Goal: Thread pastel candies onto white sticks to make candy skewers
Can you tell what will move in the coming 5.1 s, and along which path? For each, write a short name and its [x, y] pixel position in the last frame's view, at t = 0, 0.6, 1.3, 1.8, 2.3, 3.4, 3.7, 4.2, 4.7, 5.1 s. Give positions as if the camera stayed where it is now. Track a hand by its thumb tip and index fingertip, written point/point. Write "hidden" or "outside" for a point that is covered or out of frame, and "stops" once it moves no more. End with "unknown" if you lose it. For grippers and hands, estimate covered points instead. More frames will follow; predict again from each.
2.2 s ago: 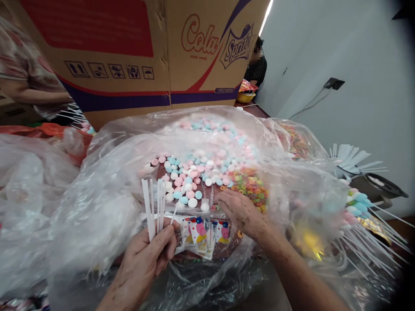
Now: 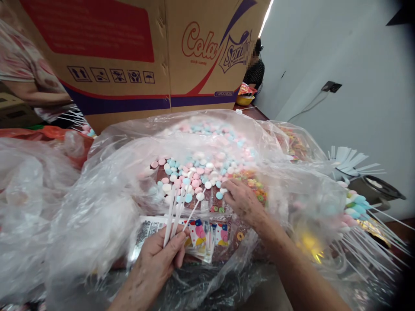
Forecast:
bunch of white sticks: [173, 216] [175, 217] [179, 218] [178, 199] [186, 215] [200, 220] [199, 220] [199, 219] [194, 216] [193, 216]
white skewer stick: [193, 213] [196, 211] [201, 212] [203, 210] [205, 208] [211, 215] [210, 217] [209, 218] [208, 210] [209, 211]
white round candy: [224, 191] [222, 194] [219, 198] hidden hidden [228, 193] [226, 195] [221, 200] [206, 217] [203, 219]
blue round candy: [219, 195] [218, 198] hidden hidden hidden [226, 198] [223, 200] [219, 203] [203, 223] [201, 225]
left hand: [189, 232]/[190, 237] [191, 231]/[189, 253] [195, 230]/[191, 251] [153, 177]/[148, 199] [190, 229]/[194, 238] [199, 234]/[200, 249] [198, 234]/[199, 252] [202, 235]/[201, 252] [200, 231]/[197, 248] [198, 234]/[194, 258]

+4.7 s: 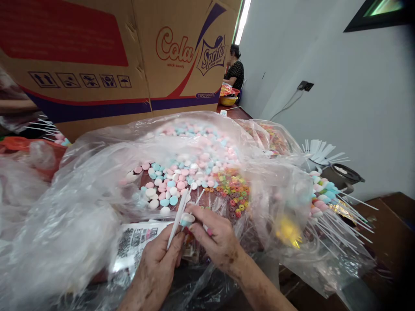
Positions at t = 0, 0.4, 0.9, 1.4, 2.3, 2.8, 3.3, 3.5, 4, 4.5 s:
bunch of white sticks: [178, 218] [176, 219] [175, 220] [176, 222] [176, 223] [187, 230] [202, 231] [200, 230] [186, 223] [159, 222]
white skewer stick: [192, 211] [193, 212] [193, 212] [194, 213] [194, 214] [204, 217] [213, 221] [211, 219] [203, 215] [184, 206]
white round candy: [188, 218] [187, 220] [188, 220] [188, 222] [188, 222] [197, 228] [206, 233] [205, 232] [197, 224] [177, 218]
blue round candy: [185, 224] [185, 227] [186, 227] [186, 229] [186, 229] [194, 234] [202, 238] [202, 237] [195, 230] [175, 225]
yellow ring candy: hidden hidden hidden hidden hidden hidden [222, 206] [218, 206] [202, 216] [182, 209]
left hand: [184, 232]/[181, 250] [182, 236]/[178, 260] [183, 238]/[179, 262] [183, 238]/[183, 258] [182, 239]/[183, 257] [189, 244]/[191, 261] [195, 243]/[197, 261] [195, 243]/[196, 262] [191, 239]/[192, 257] [179, 238]/[173, 253]
right hand: [194, 224]/[183, 208] [239, 214]/[232, 214] [236, 211]/[231, 215] [232, 215]/[228, 218] [229, 213]/[225, 218] [229, 210]/[223, 203] [225, 210]/[224, 203] [224, 214]/[219, 208] [230, 218]/[224, 204] [233, 219]/[224, 218]

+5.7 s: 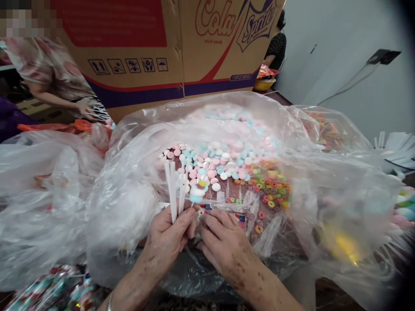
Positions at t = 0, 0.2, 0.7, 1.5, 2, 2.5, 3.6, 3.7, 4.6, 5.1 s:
bunch of white sticks: [176, 192] [159, 191] [162, 197] [178, 193] [192, 205] [194, 207] [201, 209] [201, 209] [184, 205] [175, 202]
white skewer stick: [202, 185] [186, 182] [190, 187] [201, 185] [215, 196] [219, 197] [223, 201] [224, 201] [206, 196] [197, 194]
white round candy: [198, 192] [183, 191] [186, 195] [198, 192] [210, 203] [213, 206] [217, 208] [218, 209] [201, 204] [193, 201]
blue round candy: [196, 199] [181, 197] [185, 202] [197, 199] [208, 209] [211, 213] [215, 215] [216, 215] [200, 210] [191, 208]
yellow ring candy: [202, 183] [187, 181] [190, 186] [201, 184] [215, 195] [218, 199] [223, 201] [223, 202] [206, 196] [198, 193]
left hand: [193, 207]/[196, 210] [180, 207]/[184, 210] [186, 208]/[190, 215] [199, 208]/[197, 219] [209, 217]/[205, 234] [215, 224]/[207, 238] [217, 226]/[208, 252] [217, 227]/[209, 253] unknown
right hand: [198, 236]/[196, 229] [200, 230]/[197, 231] [193, 226]/[192, 227] [204, 234]/[200, 236] [251, 214]/[244, 208] [274, 212]/[267, 214] [256, 218]/[250, 219] [257, 218]/[249, 219] [254, 210]/[247, 210] [221, 188]/[217, 184]

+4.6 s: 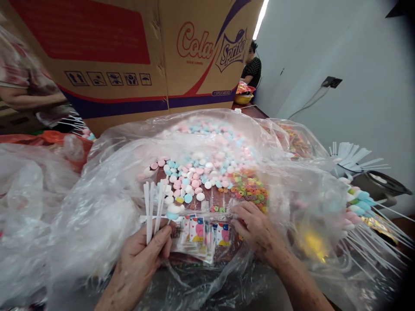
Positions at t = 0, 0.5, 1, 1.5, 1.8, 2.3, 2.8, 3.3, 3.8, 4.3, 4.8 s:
bunch of white sticks: [165, 219] [156, 217] [153, 215] [155, 217] [158, 216] [183, 222] [191, 222] [193, 221] [187, 223] [186, 219] [177, 213]
white skewer stick: [188, 208] [179, 206] [176, 204] [178, 205] [181, 206] [198, 210] [202, 215] [202, 215] [202, 214] [202, 214] [196, 209]
white round candy: [183, 216] [174, 214] [172, 212] [174, 213] [176, 214] [191, 221] [197, 223] [198, 223] [195, 221] [198, 220] [192, 215]
blue round candy: [181, 223] [173, 221] [170, 219] [171, 220] [174, 220] [184, 225] [194, 229] [195, 229] [193, 228] [195, 227] [189, 222]
yellow ring candy: [188, 208] [180, 205] [177, 203] [179, 205] [182, 206] [196, 215] [197, 215] [199, 214] [201, 214] [202, 214] [195, 210]
pink round candy: hidden hidden [200, 195] [201, 198] [201, 200] [214, 194] [215, 199] [211, 203] [207, 207] [204, 210] [198, 206]
white round candy: [200, 196] [199, 196] [207, 193] [198, 194] [199, 195] [218, 189] [218, 193] [212, 197] [210, 204] [207, 206] [201, 201]
right hand: [236, 217]/[229, 218] [204, 197]/[201, 194] [208, 195]/[202, 194] [201, 195]/[198, 193] [202, 200]/[197, 198] [216, 193]/[219, 190] [216, 198]/[215, 194] [213, 201]/[205, 193] [215, 211]/[205, 197] [227, 217]/[218, 197] [245, 218]/[245, 224]

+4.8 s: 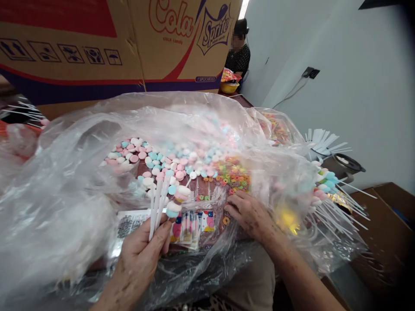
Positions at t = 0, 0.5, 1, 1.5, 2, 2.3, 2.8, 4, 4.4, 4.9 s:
bunch of white sticks: [158, 206] [161, 210] [162, 211] [164, 215] [187, 223] [199, 226] [199, 229] [132, 213] [135, 214] [138, 214]
white skewer stick: [179, 200] [182, 202] [183, 203] [185, 206] [200, 218] [211, 222] [211, 229] [157, 203] [160, 204] [161, 205]
white round candy: [174, 206] [177, 209] [178, 211] [180, 213] [195, 225] [203, 231] [204, 235] [153, 211] [155, 212] [156, 213]
blue round candy: [172, 213] [175, 216] [176, 218] [177, 220] [191, 230] [199, 236] [200, 239] [152, 217] stops
yellow ring candy: [178, 201] [181, 204] [182, 205] [184, 207] [199, 220] [203, 223] [209, 230] [157, 204] [159, 205] [160, 206]
pink round candy: [181, 196] [184, 198] [185, 200] [187, 202] [203, 214] [213, 222] [214, 227] [160, 199] [162, 200] [163, 200]
white round candy: [184, 191] [187, 193] [188, 195] [190, 197] [207, 209] [217, 218] [218, 223] [162, 194] [164, 194] [165, 196]
red ring candy: hidden hidden hidden hidden [230, 202] [229, 201] [223, 218] hidden hidden hidden
blue round candy: hidden hidden hidden hidden hidden hidden hidden [184, 195] [182, 196] [195, 183]
left hand: [170, 226]/[169, 235] [171, 227]/[172, 236] [172, 228]/[172, 239] [173, 231]/[173, 244] [185, 237]/[185, 253] [193, 240]/[193, 257] [194, 240]/[190, 264] [152, 227]/[153, 235] [154, 228]/[153, 238] [153, 228]/[153, 243]
right hand: [228, 205]/[229, 210] [234, 207]/[228, 210] [235, 210]/[229, 213] [229, 216]/[221, 216] [232, 206]/[227, 207] [229, 204]/[226, 200] [223, 223]/[220, 218] [199, 192]/[199, 196] [185, 197]/[183, 197] [198, 185]/[192, 187]

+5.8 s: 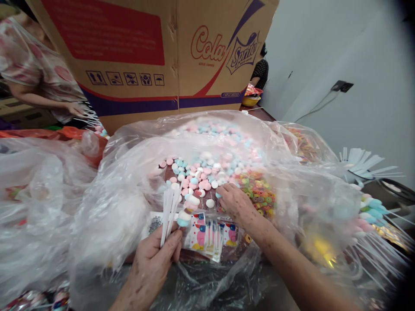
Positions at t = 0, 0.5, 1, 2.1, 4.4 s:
bunch of white sticks: [169, 213] [170, 215] [180, 218] [194, 221] [194, 207]
white skewer stick: [189, 209] [190, 210] [195, 215] [206, 215] hidden
white round candy: [185, 216] [186, 217] [190, 220] [201, 223] hidden
blue round candy: [182, 222] [183, 223] [187, 226] [198, 228] hidden
yellow ring candy: [188, 210] [189, 212] [194, 216] hidden hidden
pink round candy: [191, 205] [193, 207] [197, 211] [207, 214] hidden
white round candy: [193, 200] [195, 201] [200, 206] [210, 209] hidden
blue round candy: [219, 195] [210, 201] [216, 195] [218, 195] hidden
left hand: [184, 231]/[181, 244] [183, 232]/[179, 251] [183, 236]/[185, 251] [194, 235]/[193, 254] [207, 220]/[209, 228]
right hand: [222, 198]/[218, 198] [214, 205]/[209, 204] [215, 200]/[212, 196] [220, 201]/[213, 193] [409, 203]/[409, 184]

